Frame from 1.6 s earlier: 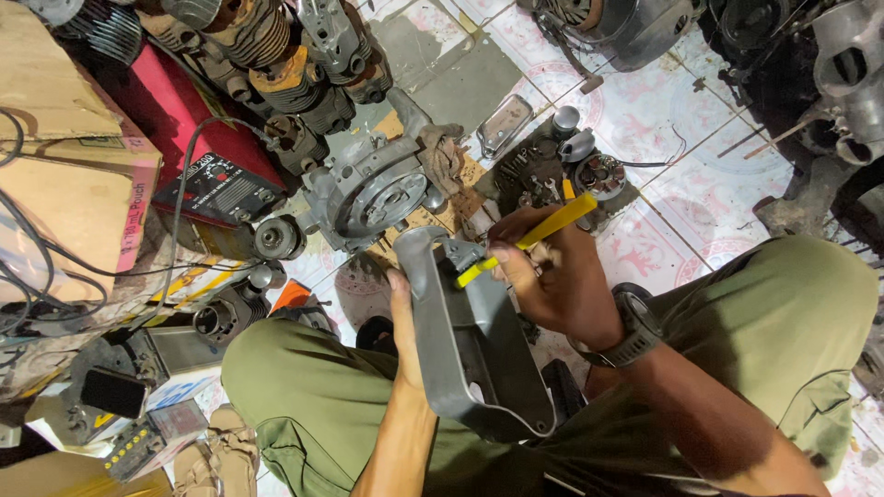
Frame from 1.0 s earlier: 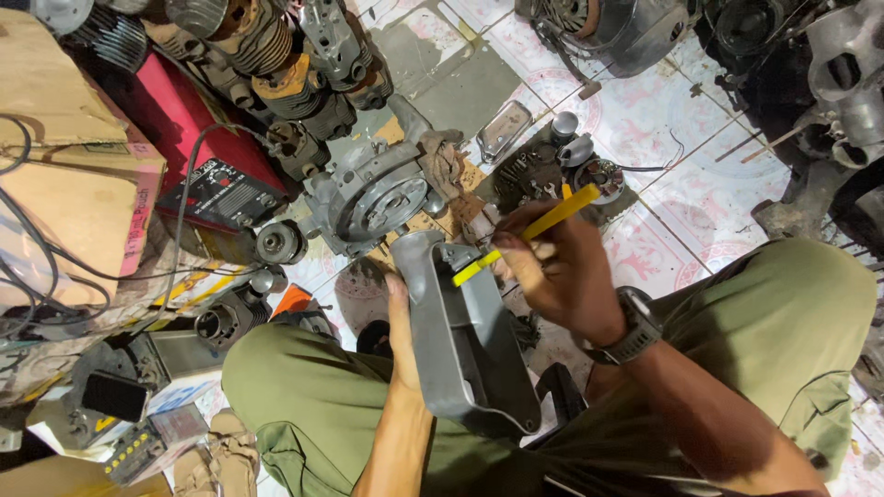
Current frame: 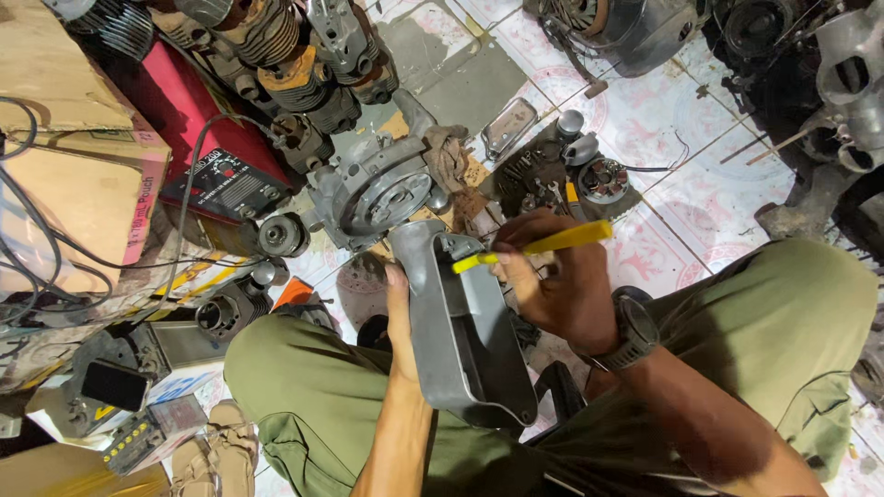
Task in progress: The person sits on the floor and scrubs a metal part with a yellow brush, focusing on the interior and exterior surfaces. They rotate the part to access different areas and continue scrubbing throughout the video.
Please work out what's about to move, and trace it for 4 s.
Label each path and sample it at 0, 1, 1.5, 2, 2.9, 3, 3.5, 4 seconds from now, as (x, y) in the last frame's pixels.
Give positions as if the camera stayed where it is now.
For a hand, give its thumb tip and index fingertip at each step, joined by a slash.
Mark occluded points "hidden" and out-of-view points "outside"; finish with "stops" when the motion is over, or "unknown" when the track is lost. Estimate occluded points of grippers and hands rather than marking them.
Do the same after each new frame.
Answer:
yellow wire brush: (530, 247) (533, 239) (529, 242) (537, 251) (569, 229) (585, 226) (541, 240) (531, 238)
left hand: (397, 268)/(433, 258) (393, 262)/(429, 250) (418, 282)/(472, 257) (430, 284)/(478, 258) (407, 267)/(456, 243) (404, 268)/(452, 245) (389, 272)/(444, 247) (393, 276)/(445, 251)
right hand: (503, 247)/(512, 240) (514, 239)/(507, 235) (504, 243)/(499, 241) (498, 251)/(501, 245) (544, 236)/(550, 231) (563, 233)/(565, 223) (511, 238)/(521, 234) (508, 245)/(507, 239)

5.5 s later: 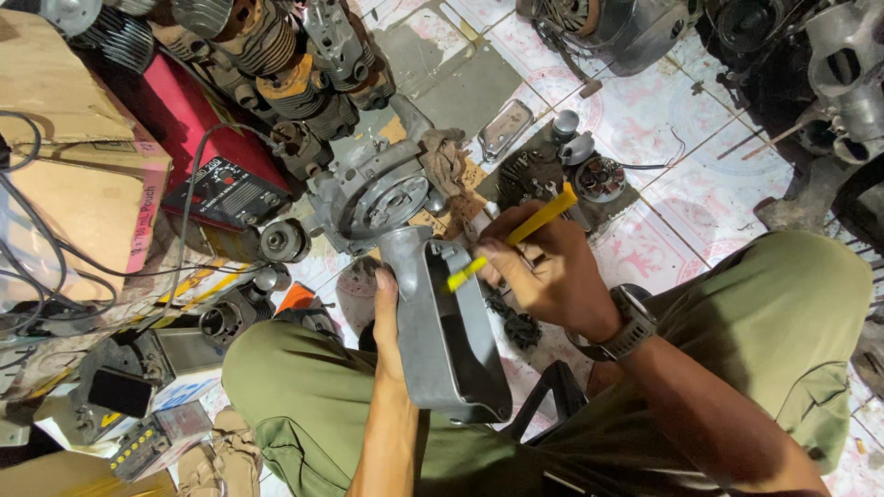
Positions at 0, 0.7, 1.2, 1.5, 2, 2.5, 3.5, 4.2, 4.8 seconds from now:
gray metal housing: (443, 327) (444, 329) (444, 319) (441, 312) stops
left hand: (388, 268)/(446, 249) (390, 273)/(451, 256) (406, 302)/(435, 288) (410, 294)/(428, 287) (424, 287)/(441, 281) (421, 289)/(438, 287) (412, 281)/(432, 293) (422, 278)/(438, 290) (419, 279)/(438, 292)
right hand: (483, 247)/(483, 239) (498, 250)/(485, 243) (493, 252)/(502, 237) (497, 264)/(494, 241) (502, 263)/(494, 241) (501, 266)/(498, 244) (503, 258)/(497, 235) (506, 261)/(501, 234) (516, 262)/(510, 236)

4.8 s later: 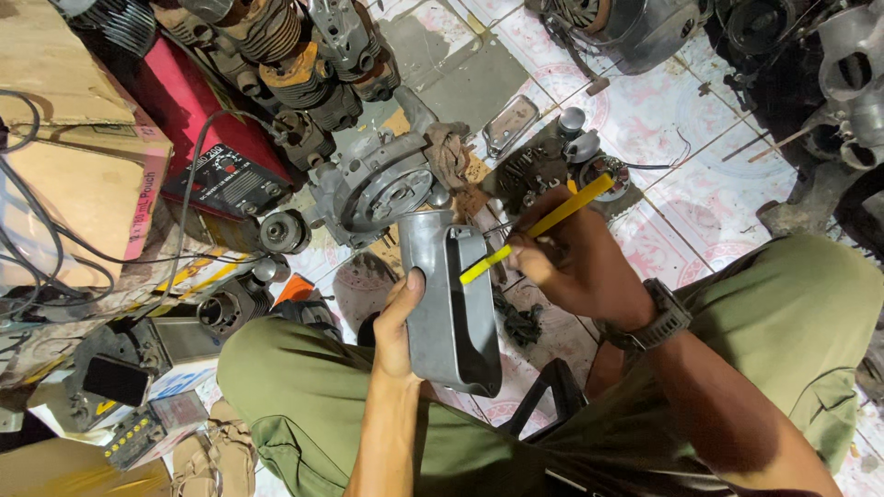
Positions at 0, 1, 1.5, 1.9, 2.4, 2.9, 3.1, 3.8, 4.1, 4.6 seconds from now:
yellow wire brush: (535, 231) (534, 229) (507, 256) (510, 251) (515, 246) (529, 234) (505, 255) (515, 245) (498, 259) (524, 237)
right hand: (527, 259)/(521, 232) (522, 258)/(521, 231) (496, 279)/(488, 257) (493, 285)/(482, 267) (492, 271)/(490, 252) (513, 259)/(510, 238) (488, 283)/(485, 269) (493, 277)/(495, 261) (482, 285)/(479, 270) (512, 259)/(509, 240)

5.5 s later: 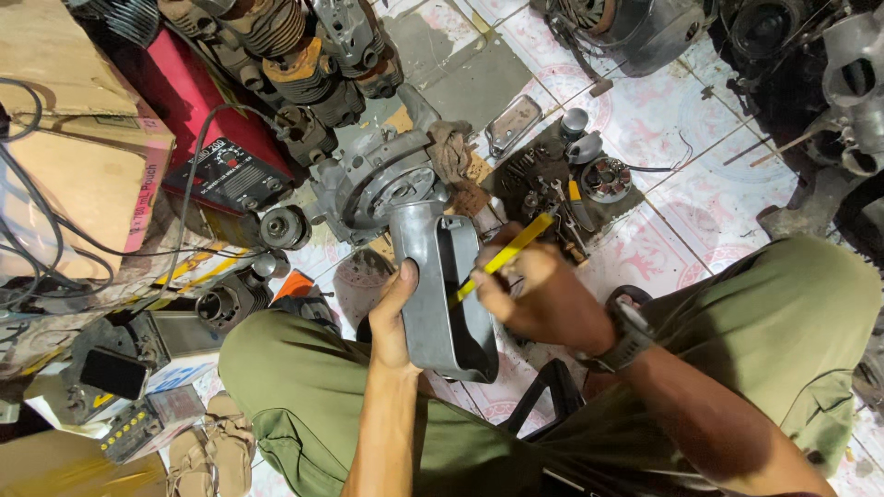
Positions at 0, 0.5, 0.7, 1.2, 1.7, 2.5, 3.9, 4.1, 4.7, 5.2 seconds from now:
gray metal housing: (443, 291) (436, 291) (438, 290) (437, 289) (436, 288) (432, 286) (428, 283) (424, 284) stops
yellow wire brush: (500, 258) (524, 245) (504, 261) (510, 255) (522, 245) (496, 272) (497, 278) (527, 255) (510, 270) (514, 270)
left hand: (418, 262)/(438, 272) (407, 261)/(431, 276) (412, 258)/(435, 271) (405, 254)/(432, 265) (409, 263)/(429, 276) (407, 261)/(424, 277) (394, 270)/(413, 278) (391, 268)/(411, 278) (384, 277)/(407, 271) (385, 272)/(411, 265)
right hand: (484, 292)/(478, 277) (512, 272)/(510, 250) (488, 284)/(483, 266) (489, 275)/(489, 255) (505, 272)/(503, 247) (476, 296)/(475, 279) (483, 295)/(481, 277) (510, 274)/(510, 254) (488, 293)/(491, 270) (491, 294)/(494, 274)

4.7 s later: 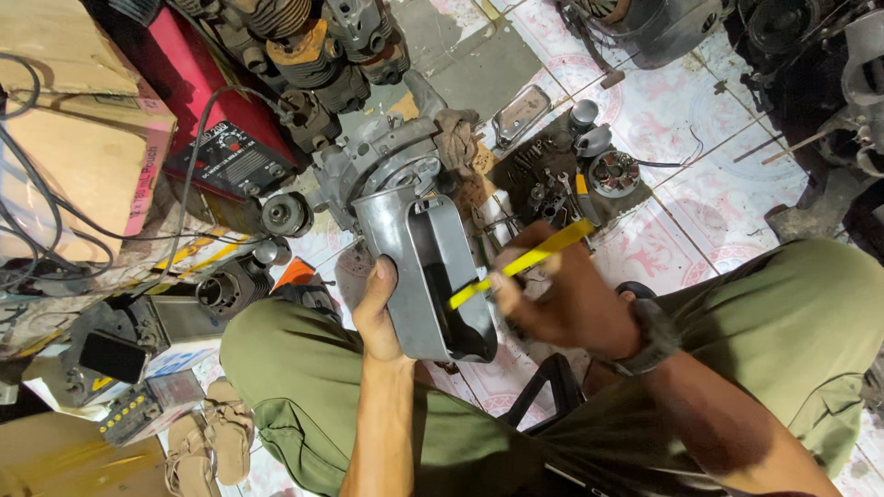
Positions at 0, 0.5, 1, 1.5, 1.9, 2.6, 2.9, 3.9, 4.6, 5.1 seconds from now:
gray metal housing: (425, 276) (426, 274) (423, 274) (420, 273) (402, 264) (384, 260) (375, 260) stops
yellow wire brush: (519, 265) (523, 265) (514, 271) (526, 269) (525, 290) (517, 296) (521, 303) (520, 310) (541, 297) (518, 292)
left hand: (389, 270)/(413, 264) (391, 265)/(417, 258) (385, 262)/(413, 259) (381, 262)/(406, 256) (352, 285)/(378, 250) (343, 286)/(369, 242) (336, 291)/(358, 253) (313, 301)/(316, 253) (329, 304)/(350, 259) (328, 302)/(351, 264)
right hand: (496, 289)/(500, 265) (500, 289)/(503, 269) (493, 296)/(489, 279) (507, 294)/(508, 270) (499, 306)/(503, 295) (488, 306)/(498, 300) (486, 309)/(493, 305) (483, 323)/(492, 312) (508, 306)/(515, 300) (494, 303)/(500, 299)

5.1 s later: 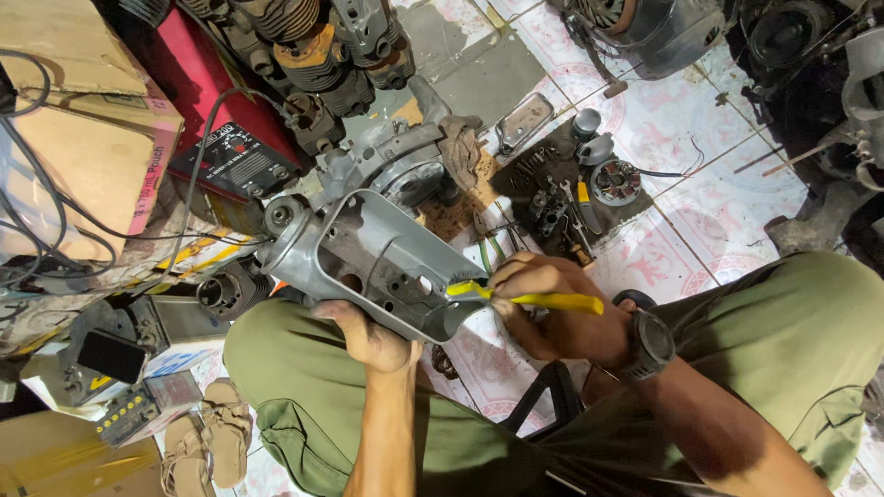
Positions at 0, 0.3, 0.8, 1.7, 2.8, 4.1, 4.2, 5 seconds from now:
gray metal housing: (378, 264) (382, 261) (385, 266) (427, 252) (442, 247) (483, 247) (473, 238) (464, 236)
yellow wire brush: (525, 298) (541, 281) (617, 243) (574, 198) (503, 189) (578, 123) (576, 120) (532, 224)
left hand: (334, 304)/(358, 266) (338, 297)/(360, 259) (304, 296)/(359, 257) (374, 250)/(403, 225) (373, 258)/(396, 226) (401, 244)/(413, 253) (387, 242)/(398, 251) (383, 238)/(394, 247)
right hand: (500, 309)/(507, 305) (515, 292)/(513, 291) (614, 257)/(617, 238) (610, 209)/(600, 206) (536, 220)/(533, 204) (611, 181)/(596, 164) (612, 189)/(590, 170) (547, 229)/(548, 218)

